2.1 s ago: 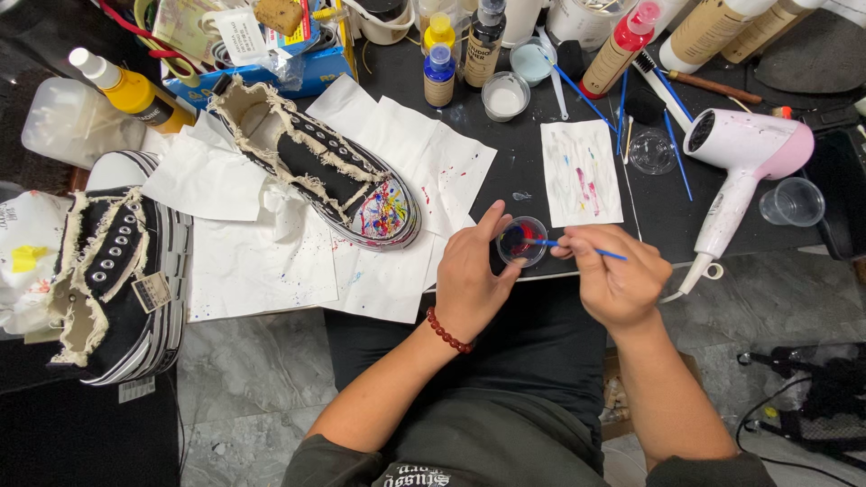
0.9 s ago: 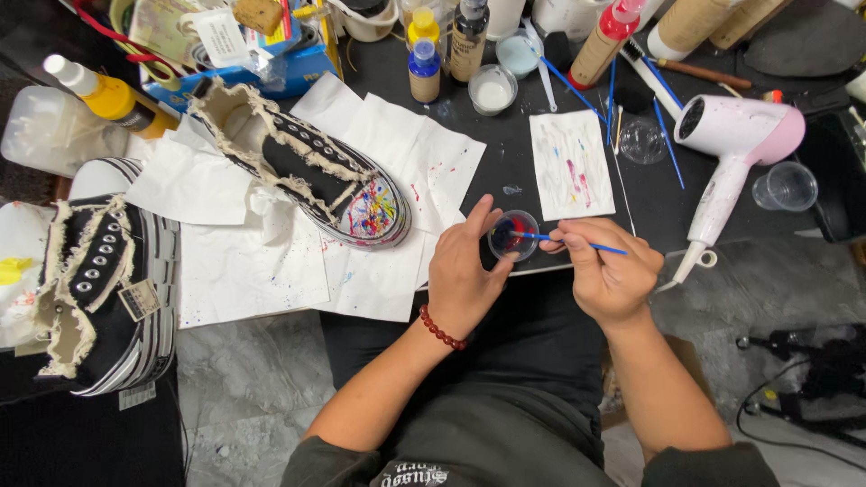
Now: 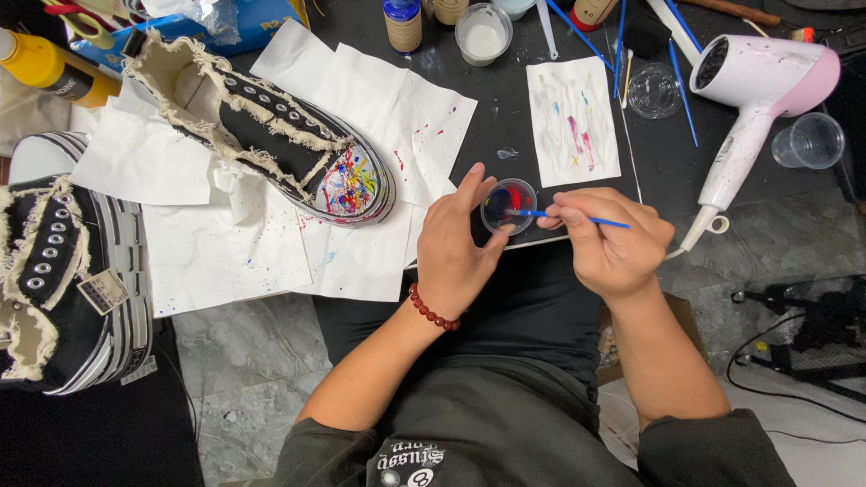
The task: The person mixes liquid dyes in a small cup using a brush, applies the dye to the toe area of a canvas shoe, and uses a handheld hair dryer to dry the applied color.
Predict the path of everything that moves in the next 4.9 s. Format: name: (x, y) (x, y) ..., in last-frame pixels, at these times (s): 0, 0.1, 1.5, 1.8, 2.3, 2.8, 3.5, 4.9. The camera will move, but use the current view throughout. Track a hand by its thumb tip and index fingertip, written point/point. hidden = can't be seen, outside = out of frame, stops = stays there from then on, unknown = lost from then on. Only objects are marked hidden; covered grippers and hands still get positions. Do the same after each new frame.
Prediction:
blue paintbrush: (562, 216) (559, 225) (558, 227) (551, 235) (594, 208) (620, 196) (395, 298) (292, 277)
small clear cup of red and blue dye: (509, 206) (508, 207) (504, 209) (504, 209) (505, 206) (504, 199) (465, 153) (465, 153)
left hand: (507, 227)/(474, 165) (507, 225)/(474, 166) (503, 228)/(476, 167) (504, 227)/(475, 168) (503, 227)/(476, 166) (508, 227)/(472, 165) (394, 314)/(388, 282) (280, 323)/(268, 304)
right hand: (566, 198)/(561, 193) (562, 203)/(557, 200) (552, 214)/(553, 208) (543, 221)/(544, 215) (618, 192)/(603, 186) (687, 185)/(659, 176) (441, 310)/(432, 298) (308, 289)/(312, 291)

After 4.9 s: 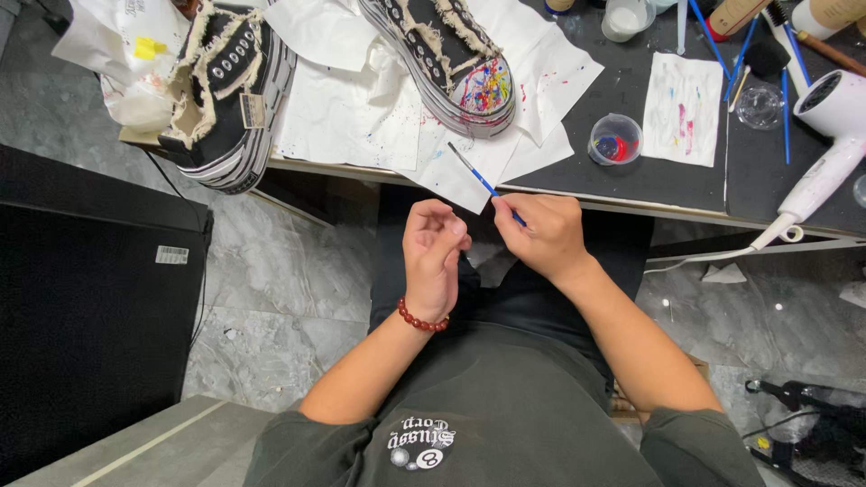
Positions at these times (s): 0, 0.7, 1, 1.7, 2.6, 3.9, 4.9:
blue paintbrush: (487, 185) (499, 188) (509, 183) (503, 177) (471, 191) (454, 179) (480, 159)
left hand: (458, 226)/(446, 209) (479, 206)/(481, 172) (499, 213)/(489, 170) (502, 215)/(479, 168) (456, 214)/(457, 173) (434, 194)/(438, 154) (407, 198)/(426, 176)
right hand: (497, 200)/(501, 203) (509, 199)/(514, 202) (525, 190)/(529, 190) (522, 184)/(526, 184) (492, 205)/(496, 206) (471, 196)/(471, 198) (496, 182)/(500, 185)

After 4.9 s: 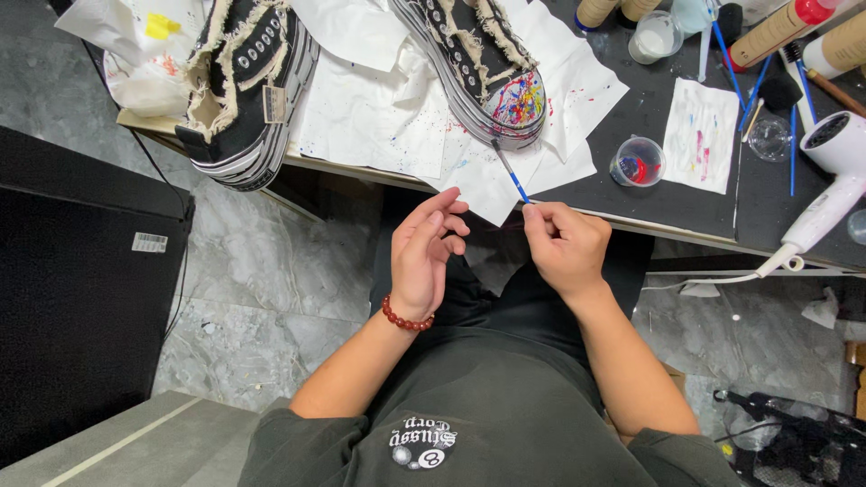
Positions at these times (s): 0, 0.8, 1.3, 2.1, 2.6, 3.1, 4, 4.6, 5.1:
blue paintbrush: (516, 181) (590, 239) (695, 199) (826, 105) (785, 42) (753, 8) (739, 44) stops
pink and white hair dryer: (842, 152) (842, 152) (842, 152) (842, 152) (842, 152) (842, 152) (865, 128) (795, 245) (668, 192)
left hand: (437, 214)/(456, 192) (333, 109)/(319, 125) (348, 77)/(347, 68) (323, 112)/(326, 99) (352, 142)/(345, 112) (376, 139)/(369, 110) (386, 131)/(371, 143) (381, 66)/(369, 43) outside
right hand: (529, 207)/(533, 210) (595, 258)/(585, 259) (692, 214)/(702, 207) (808, 123)/(818, 107) (793, 68)/(794, 56) (755, 27)/(755, 8) (798, 187)/(852, 193) (736, 283)/(813, 271) (636, 233)/(696, 223)

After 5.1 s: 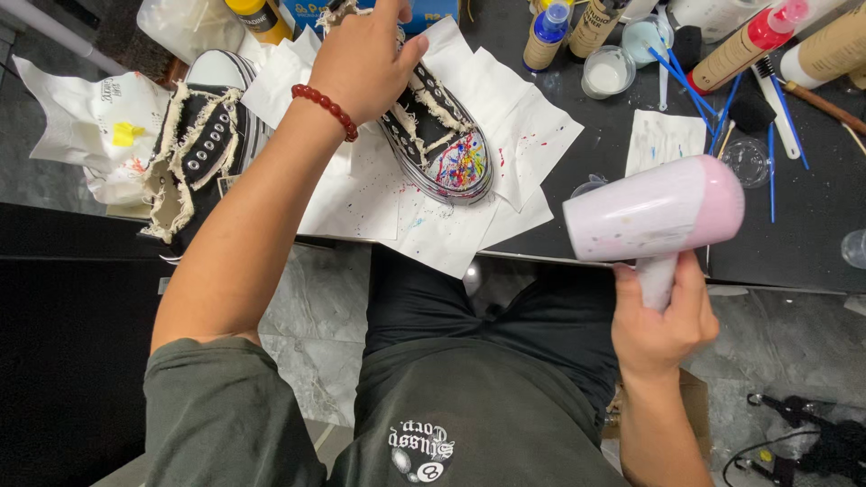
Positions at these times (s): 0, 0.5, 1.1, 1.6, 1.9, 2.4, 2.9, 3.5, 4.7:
pink and white hair dryer: (655, 211) (616, 195) (648, 183) (540, 167) (510, 146) (503, 157) (531, 150) (537, 180) (568, 185)
black canvas shoe with paint-splattered toe: (419, 119) (420, 122) (434, 107) (416, 132) (413, 133) (415, 137) (421, 130) (437, 130) (428, 128)
left hand: (417, 42)/(398, 17) (405, 33)/(403, 12) (398, 14)/(388, 22) (399, 38)/(395, 24) (402, 50)/(399, 38) (409, 52)/(406, 40) (423, 31)/(409, 50) (424, 70)/(412, 57) (431, 73)/(410, 74)
right hand: (621, 261)/(678, 244) (590, 246)/(634, 220) (613, 235)/(646, 218) (573, 208)/(601, 174) (551, 194)/(573, 140) (548, 203)/(548, 155) (566, 202)/(573, 167) (573, 211)/(591, 181) (574, 228)/(599, 218)

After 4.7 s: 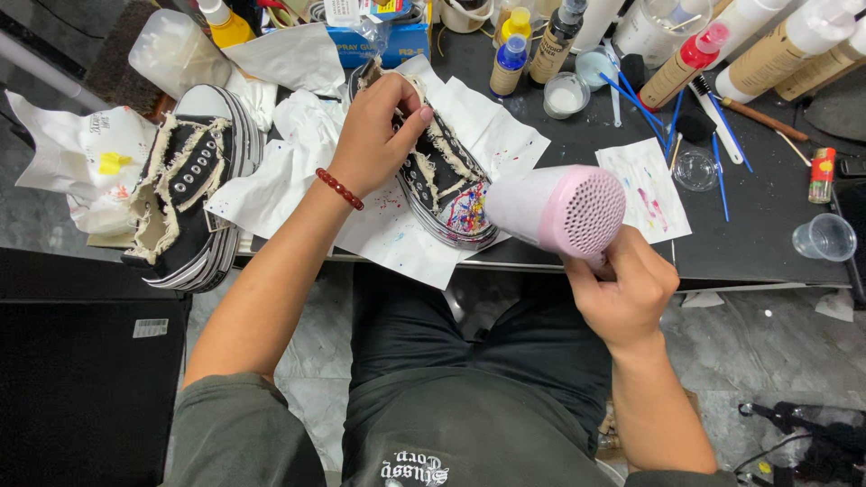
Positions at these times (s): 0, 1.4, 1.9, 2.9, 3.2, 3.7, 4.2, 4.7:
pink and white hair dryer: (558, 211) (559, 208) (530, 210) (505, 207) (502, 211) (478, 237) (510, 316) (500, 308)
left hand: (427, 113)/(408, 113) (424, 113)/(405, 112) (428, 119)/(404, 127) (430, 142)/(414, 134) (429, 141)/(412, 130) (423, 139)/(410, 112) (422, 135)/(408, 106) (425, 144)/(415, 117)
right hand: (564, 250)/(587, 241) (560, 249)/(578, 240) (545, 238)/(564, 231) (528, 238)/(541, 218) (546, 230)/(546, 197) (536, 234)/(530, 201) (526, 301)/(545, 295) (514, 297)/(533, 287)

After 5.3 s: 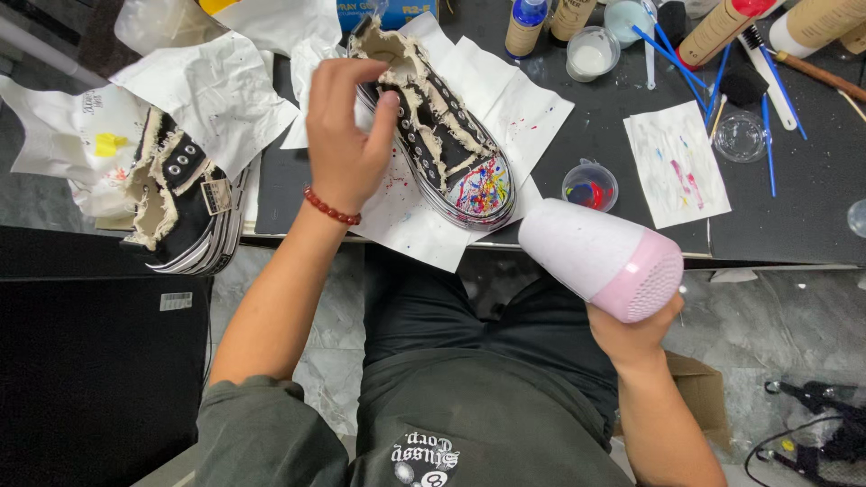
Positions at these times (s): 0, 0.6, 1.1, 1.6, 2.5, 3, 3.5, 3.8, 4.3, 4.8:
pink and white hair dryer: (601, 260) (622, 260) (605, 262) (604, 258) (614, 257) (618, 262) (619, 266) (610, 261) (617, 250) (565, 196)
white paper towel with paint specks: (210, 95) (230, 78) (236, 72) (243, 71) (254, 28) (299, 65) (314, 111) (326, 94) (349, 84) (338, 78)
left hand: (392, 97)/(378, 71) (315, 143)/(296, 101) (318, 142)/(324, 140) (255, 138)/(260, 123) (233, 31)/(244, 19) (293, 75)/(304, 54) (364, 149)/(367, 100) (379, 125)/(370, 74) (372, 112)/(368, 74) (354, 106)/(346, 74)
right hand: (583, 281)/(613, 251) (594, 269)/(624, 241) (586, 277)/(611, 250) (588, 274)/(614, 248) (585, 271)/(619, 242) (585, 275)/(626, 242) (584, 275)/(624, 250) (588, 271)/(616, 249) (597, 274)/(616, 252) (578, 237)/(604, 206)

